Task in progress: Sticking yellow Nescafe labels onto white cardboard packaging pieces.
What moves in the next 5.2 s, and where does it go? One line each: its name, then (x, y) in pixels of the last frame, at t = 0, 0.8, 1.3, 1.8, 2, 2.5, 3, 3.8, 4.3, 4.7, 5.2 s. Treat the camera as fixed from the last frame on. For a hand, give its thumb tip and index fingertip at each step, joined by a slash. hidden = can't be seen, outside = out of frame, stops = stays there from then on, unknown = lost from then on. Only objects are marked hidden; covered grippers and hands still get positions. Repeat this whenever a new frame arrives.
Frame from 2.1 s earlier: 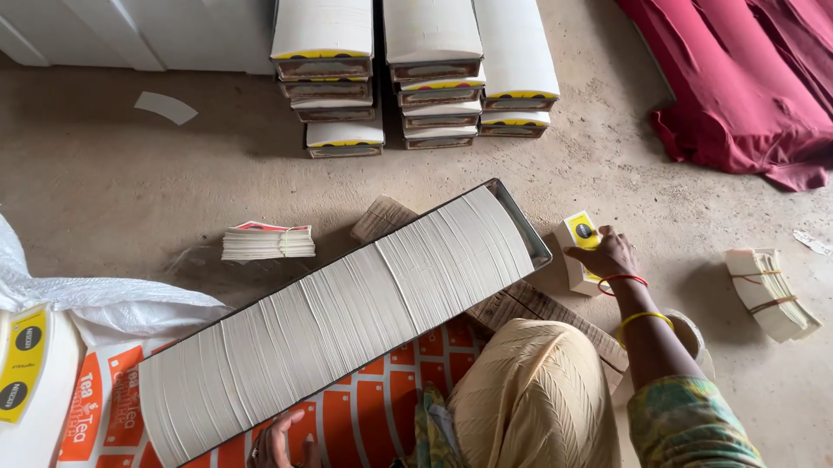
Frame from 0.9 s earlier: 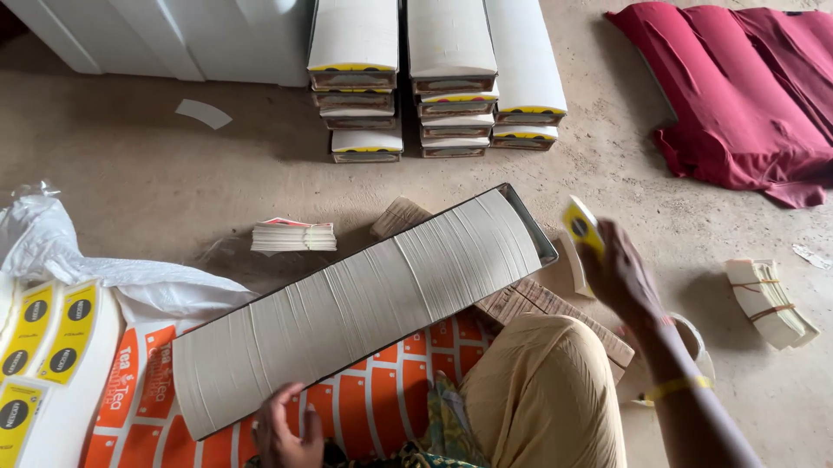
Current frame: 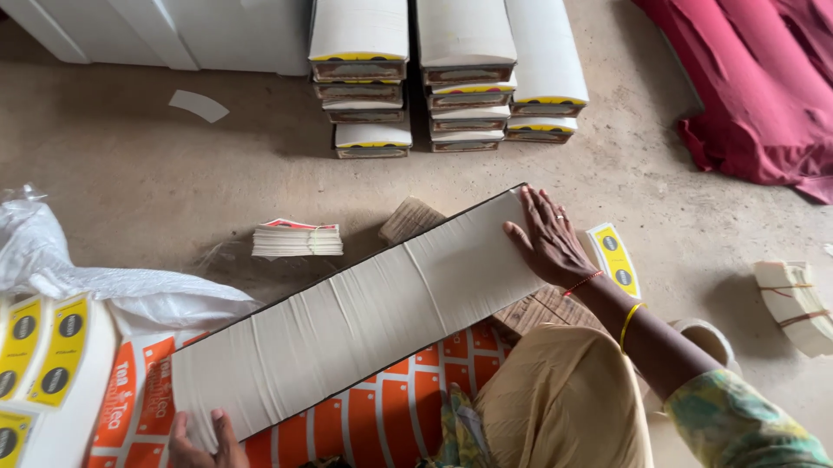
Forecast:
bunch of yellow Nescafe labels: hidden (608, 255) (611, 255) (635, 332) (651, 332) (632, 331) (575, 215) (537, 230) hidden hidden hidden
left hand: (220, 410)/(182, 422) (208, 417)/(174, 432) (208, 417)/(177, 431) (211, 411)/(181, 425) (213, 412)/(181, 424) (215, 411)/(182, 421) (209, 414)/(171, 422) (200, 415)/(160, 431) (203, 417)/(160, 426) (199, 417)/(165, 431) (196, 424)/(168, 434)
right hand: (510, 226)/(527, 187) (591, 268)/(630, 250) (601, 265)/(625, 253) (630, 347)/(648, 330) (638, 344)/(651, 333) (673, 337)/(706, 324) (578, 229)/(585, 207) (520, 233)/(542, 200) (568, 216)/(580, 178) (589, 278)/(620, 259) (593, 265)/(621, 254)

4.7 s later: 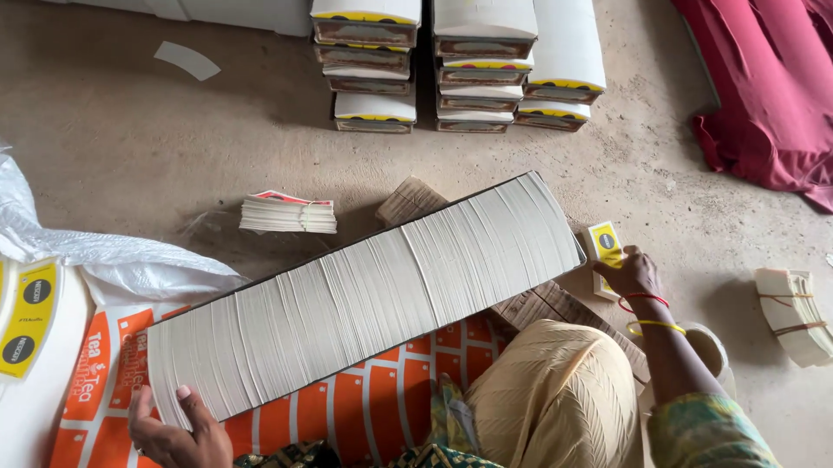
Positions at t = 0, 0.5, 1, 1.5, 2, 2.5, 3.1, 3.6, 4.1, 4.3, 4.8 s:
bunch of yellow Nescafe labels: (608, 250) (613, 243) (656, 313) (632, 329) (588, 197) (561, 187) (553, 199) hidden hidden hidden hidden
left hand: (189, 386)/(153, 398) (186, 393)/(156, 401) (193, 396)/(164, 401) (196, 388)/(167, 395) (170, 380)/(140, 384) (169, 363)/(149, 376) (179, 367)/(138, 373) (203, 366)/(152, 359) (200, 366)/(149, 358) (198, 366)/(149, 359) (196, 369)/(157, 364)
right hand: (592, 266)/(625, 249) (598, 254)/(627, 244) (649, 331)/(669, 320) (643, 346)/(646, 328) (588, 213)/(601, 193) (553, 192)/(568, 187) (532, 203)/(563, 183) (514, 206)/(531, 162) (510, 217)/(530, 166) (526, 214)/(543, 170) (594, 262)/(626, 244)

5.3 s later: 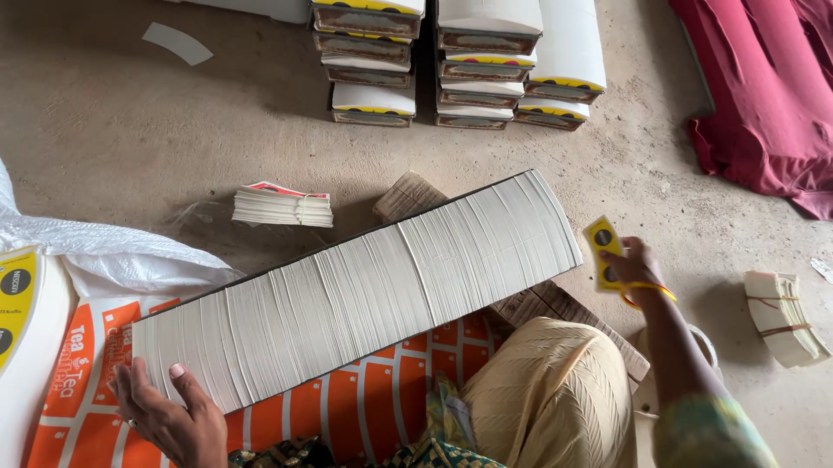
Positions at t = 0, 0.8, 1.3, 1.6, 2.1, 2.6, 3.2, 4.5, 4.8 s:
stack of yellow Nescafe labels: (607, 255) (620, 255) (582, 190) (519, 219) (512, 216) (454, 235) (463, 223) (561, 185) (561, 188)
left hand: (178, 368)/(139, 362) (175, 366)/(134, 365) (161, 362)/(128, 370) (165, 363)/(132, 366) (165, 364)/(133, 366) (165, 363)/(133, 366) (162, 363)/(128, 368) (145, 340)/(150, 363) (159, 334)/(154, 359)
right hand: (601, 255)/(619, 245) (619, 266)/(632, 251) (574, 197)/(589, 177) (516, 229)/(531, 200) (500, 242)/(529, 193) (469, 242)/(468, 225) (464, 231)/(475, 220) (564, 182)/(573, 180) (550, 181)/(560, 178)

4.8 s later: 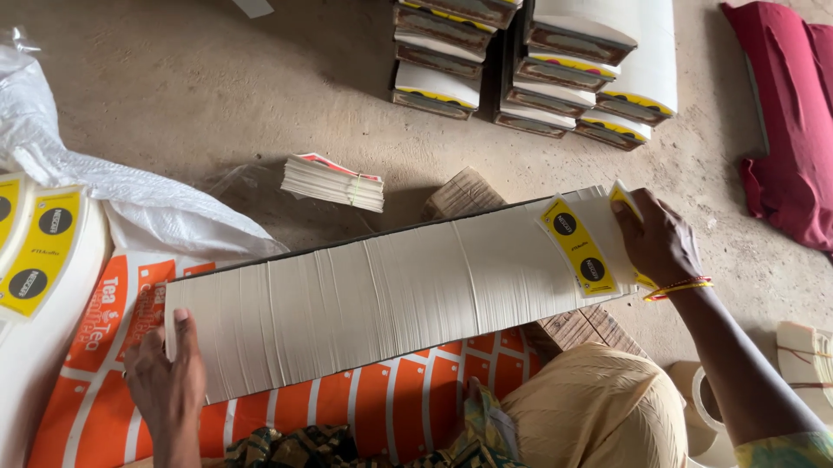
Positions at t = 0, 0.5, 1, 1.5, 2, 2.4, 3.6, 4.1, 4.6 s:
long metal tray of white paper blanks: (404, 294) (399, 294) (400, 298) (402, 296) (391, 308) (393, 305) (375, 321) (389, 300) (389, 300)
wooden block: (562, 316) (562, 316) (562, 316) (562, 316) (560, 326) (618, 290) (628, 256) stops
few loose yellow Nescafe labels: (578, 247) (578, 247) (578, 247) (578, 247) (578, 247) (578, 247) (578, 247) (558, 303) (621, 270)
left hand: (181, 311)/(169, 335) (181, 312)/(159, 340) (170, 325)/(152, 347) (342, 380)/(343, 352) (544, 370)/(500, 315) (568, 323)/(555, 289) unknown
right hand: (617, 205)/(625, 203) (597, 201)/(616, 202) (583, 203)/(604, 186) (617, 199)/(618, 215) (596, 206)/(606, 229) (597, 194)/(607, 220) (544, 232)/(565, 245) (504, 259)/(532, 222) (597, 219)/(608, 193)

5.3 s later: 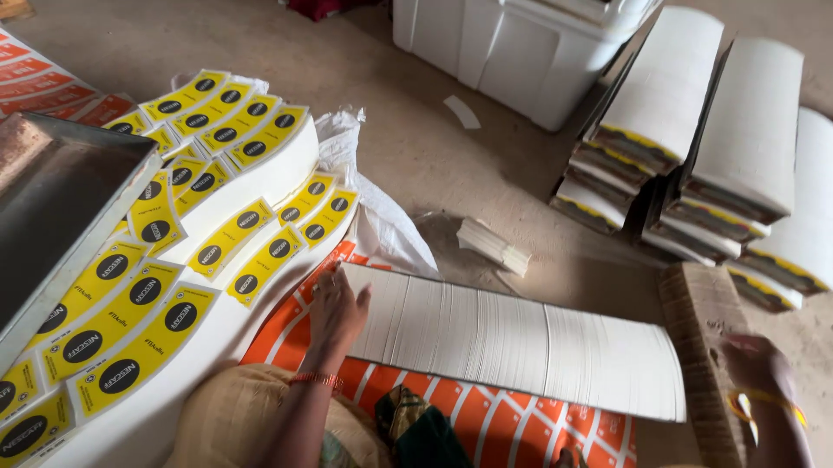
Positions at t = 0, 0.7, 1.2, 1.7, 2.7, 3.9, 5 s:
long metal tray of white paper blanks: (505, 342) (497, 337) (488, 305) (482, 304) (515, 307) (474, 321) (474, 321)
few loose yellow Nescafe labels: (742, 396) (765, 420) stops
banded bundle of orange-printed blanks: (495, 247) (495, 247) (495, 247) (495, 247) (495, 247) (495, 247) (512, 262)
left hand: (367, 287)/(333, 269) (345, 264)/(324, 276) (321, 253)/(307, 269) (312, 251)/(303, 269) (314, 251)/(312, 266) (353, 267)/(320, 254) (347, 225)/(339, 214)
right hand: (722, 343)/(732, 341) (673, 328)/(682, 353) (700, 307)/(684, 323) (692, 311)/(686, 319) (683, 306)/(682, 318) (594, 283)/(620, 264) (496, 290)/(518, 248)

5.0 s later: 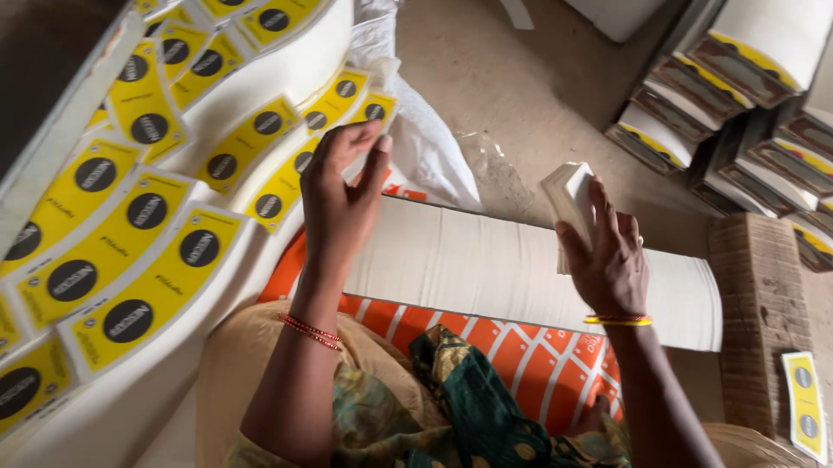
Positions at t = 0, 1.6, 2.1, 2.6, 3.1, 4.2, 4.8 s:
banded bundle of orange-printed blanks: (573, 208) (556, 105) (566, 64) stops
white blank bundle with red rubber bands: hidden hidden hidden outside outside (665, 268) (642, 203)
left hand: (392, 149)/(379, 133) (386, 161)/(382, 164) (367, 178)/(361, 177) unknown
right hand: (547, 239)/(581, 191) (539, 116)/(563, 76) (615, 196)/(634, 174) outside outside (658, 299)/(696, 257) (616, 229)/(669, 197)

